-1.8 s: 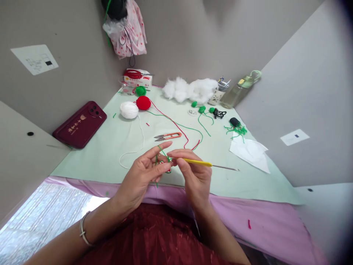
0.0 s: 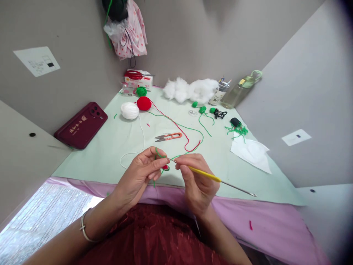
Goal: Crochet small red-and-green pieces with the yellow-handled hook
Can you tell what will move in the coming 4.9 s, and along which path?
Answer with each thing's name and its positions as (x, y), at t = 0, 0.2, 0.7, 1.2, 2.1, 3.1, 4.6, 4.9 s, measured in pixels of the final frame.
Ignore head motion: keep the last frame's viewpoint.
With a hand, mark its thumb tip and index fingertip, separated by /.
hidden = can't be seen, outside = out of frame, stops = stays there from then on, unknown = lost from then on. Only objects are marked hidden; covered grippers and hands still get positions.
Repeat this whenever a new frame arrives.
yellow-handled crochet hook: (207, 175) (206, 175) (208, 172) (214, 176) (207, 175) (211, 177) (192, 188) (201, 166)
small red-and-green crocheted piece: (165, 167) (167, 170) (167, 170) (165, 168) (164, 168) (168, 170) (169, 172) (171, 173)
left hand: (172, 158)/(165, 159) (174, 160)/(167, 160) (171, 159)/(172, 156) (169, 156)/(167, 157) (169, 154)/(167, 159) (171, 157)/(169, 156) (172, 161)/(173, 148) (174, 163)/(173, 145)
right hand: (182, 165)/(176, 162) (181, 165)/(175, 162) (184, 162)/(178, 160) (188, 165)/(181, 162) (183, 166)/(176, 162) (188, 164)/(181, 161) (176, 168)/(168, 163) (183, 161)/(177, 162)

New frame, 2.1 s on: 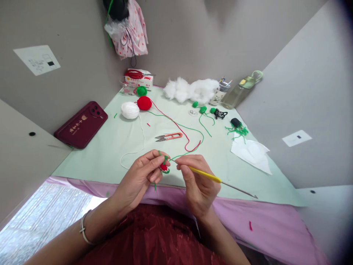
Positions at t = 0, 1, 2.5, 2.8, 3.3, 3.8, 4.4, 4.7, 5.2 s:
yellow-handled crochet hook: (208, 176) (212, 178) (193, 188) (202, 166) (213, 167) (204, 166) (199, 171) (227, 157) (223, 166)
small red-and-green crocheted piece: (165, 169) (168, 170) (169, 172) (172, 173) (165, 164) (171, 169) (168, 164) (163, 163) (162, 166)
green yarn strand: (190, 152) (191, 152) (191, 152) (196, 147) (195, 148) (196, 146) (199, 143) (181, 154) (185, 153)
left hand: (170, 154)/(168, 160) (171, 157)/(170, 156) (173, 161)/(174, 148) (175, 163)/(174, 145) (172, 157)/(172, 146) (173, 159)/(172, 142) (173, 157)/(170, 139) (168, 152)/(169, 144) (168, 152)/(166, 148)
right hand: (184, 166)/(177, 163) (189, 164)/(182, 162) (177, 168)/(169, 163) (183, 161)/(178, 162) (184, 162)/(176, 159) (185, 159)/(177, 159) (179, 161)/(171, 158) (203, 154)/(195, 154) (197, 159)/(189, 159)

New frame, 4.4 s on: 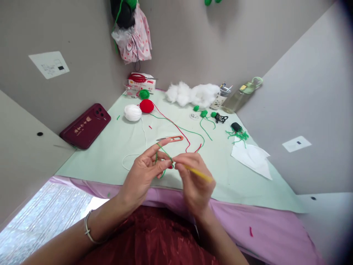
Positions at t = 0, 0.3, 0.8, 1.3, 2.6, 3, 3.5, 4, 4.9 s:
yellow-handled crochet hook: (200, 174) (227, 161) (224, 169) (204, 168) (206, 165) (206, 164) (202, 169) (195, 192) (196, 191)
small red-and-green crocheted piece: (170, 166) (166, 165) (166, 168) (171, 172) (184, 169) (187, 173) (178, 174) (175, 169) (169, 174)
green yarn strand: (201, 146) (183, 157) (187, 156) (200, 145) (173, 162) (168, 156) (166, 155) (168, 151) (159, 175)
left hand: (175, 159)/(172, 142) (170, 155)/(171, 147) (170, 155)/(168, 150) (176, 161)/(172, 157) (177, 163)/(174, 155) (156, 144)/(154, 165) (143, 135)/(145, 143) (171, 163)/(181, 156) (178, 164)/(182, 159)
right hand: (181, 164)/(173, 161) (204, 157)/(196, 157) (199, 162)/(191, 162) (184, 163)/(178, 161) (186, 158)/(184, 155) (189, 158)/(186, 156) (179, 162)/(179, 161) (179, 168)/(177, 162) (177, 169)/(174, 164)

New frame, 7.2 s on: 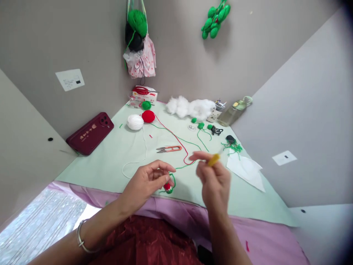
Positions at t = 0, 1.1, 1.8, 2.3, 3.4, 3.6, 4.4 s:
yellow-handled crochet hook: (213, 160) (245, 141) (202, 155) (192, 163) (188, 171) (186, 170) (165, 200)
small red-and-green crocheted piece: (168, 188) (218, 150) stops
green yarn strand: (182, 167) (183, 168) (185, 169) (195, 155) stops
red yarn strand: (184, 149) (184, 149) (189, 150) (177, 153) (160, 165) (162, 167) (157, 164)
left hand: (173, 175)/(175, 174) (159, 168)/(159, 171) (170, 178)/(169, 183) (177, 170)/(175, 167) (157, 166)/(164, 167) (161, 169)/(163, 169) (162, 164)/(160, 160)
right hand: (201, 161)/(193, 156) (238, 141)/(228, 143) (202, 156)/(197, 156) (175, 166)/(177, 166) (173, 168)/(167, 171) (173, 168)/(164, 171) (166, 178)/(149, 174)

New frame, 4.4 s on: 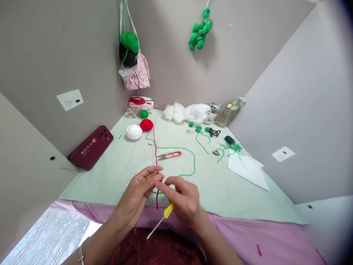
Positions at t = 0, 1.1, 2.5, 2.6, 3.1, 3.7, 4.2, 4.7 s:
yellow-handled crochet hook: (169, 210) (180, 179) (202, 192) (199, 193) (193, 203) (194, 174) (193, 180) (197, 177)
red yarn strand: (158, 174) (162, 175) (160, 170) (160, 170) (164, 172) (169, 173) (169, 171) (175, 173)
left hand: (163, 173)/(161, 169) (164, 177)/(163, 168) (163, 175)/(159, 181) (163, 175)/(159, 182) (166, 180)/(163, 187) (167, 177)/(166, 185) (170, 181)/(168, 190) (163, 176)/(159, 180)
right hand: (168, 187)/(151, 184) (162, 183)/(160, 187) (182, 182)/(176, 183) (179, 184)/(174, 185) (175, 187)/(168, 183) (184, 172)/(177, 178) (179, 177)/(171, 178) (185, 174)/(177, 177)

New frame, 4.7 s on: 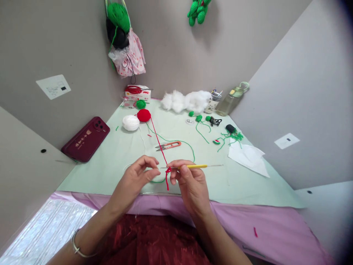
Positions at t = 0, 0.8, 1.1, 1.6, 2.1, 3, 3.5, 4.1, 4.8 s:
yellow-handled crochet hook: (195, 166) (202, 182) (216, 189) (211, 181) (205, 174) (198, 191) (212, 169) (205, 167) (203, 170)
red yarn strand: (166, 162) (165, 175) (172, 195) (179, 195) (168, 176) (168, 165) (166, 160) stops
left hand: (159, 166)/(156, 170) (154, 146)/(158, 150) (166, 171)/(172, 183) (173, 172)/(169, 192) (138, 175)/(165, 194) (173, 169)/(175, 155) (170, 165)/(172, 154) (172, 167)/(172, 155) (172, 168)/(173, 155)
right hand: (182, 164)/(173, 166) (192, 188)/(181, 193) (207, 203)/(196, 216) (207, 191)/(202, 200) (199, 175)/(190, 181) (180, 174)/(174, 168) (187, 166)/(179, 165) (188, 166)/(179, 167) (186, 166)/(178, 168)

